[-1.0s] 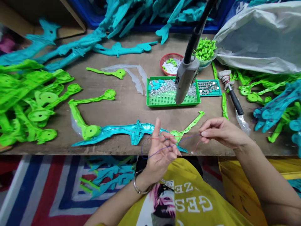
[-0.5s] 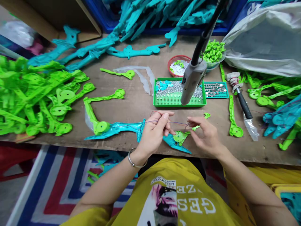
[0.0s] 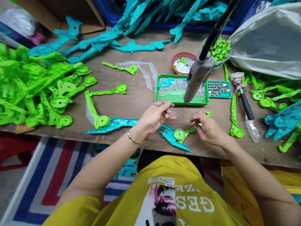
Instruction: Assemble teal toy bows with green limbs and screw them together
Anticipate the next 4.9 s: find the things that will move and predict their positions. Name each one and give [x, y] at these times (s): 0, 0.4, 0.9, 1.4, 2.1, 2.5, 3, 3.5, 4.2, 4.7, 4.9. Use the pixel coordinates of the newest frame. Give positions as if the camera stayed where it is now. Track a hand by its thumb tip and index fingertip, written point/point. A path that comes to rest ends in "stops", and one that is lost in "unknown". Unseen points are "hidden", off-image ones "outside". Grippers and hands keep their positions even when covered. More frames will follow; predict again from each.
thin red and blue wire: [179, 114] [178, 115] [181, 114] [180, 115] [178, 121] [178, 121] [177, 124] [176, 122] [176, 124] [174, 130] [174, 130]
left hand: [170, 103]/[173, 106] [173, 107]/[172, 105] [197, 130]/[192, 122] [192, 134]/[191, 122] [194, 156]/[190, 137] [193, 155]/[189, 138] [193, 155]/[190, 138] [192, 155]/[191, 136] [193, 138]/[194, 134] [190, 136]/[189, 140] [191, 140]/[192, 136]
right hand: [199, 126]/[190, 123] [191, 122]/[191, 121] [196, 121]/[198, 122] [194, 123]/[195, 123] [192, 132]/[192, 132] [193, 132]/[193, 133] [194, 132]/[191, 133] [194, 130]/[190, 132] [199, 133]/[197, 132] stops

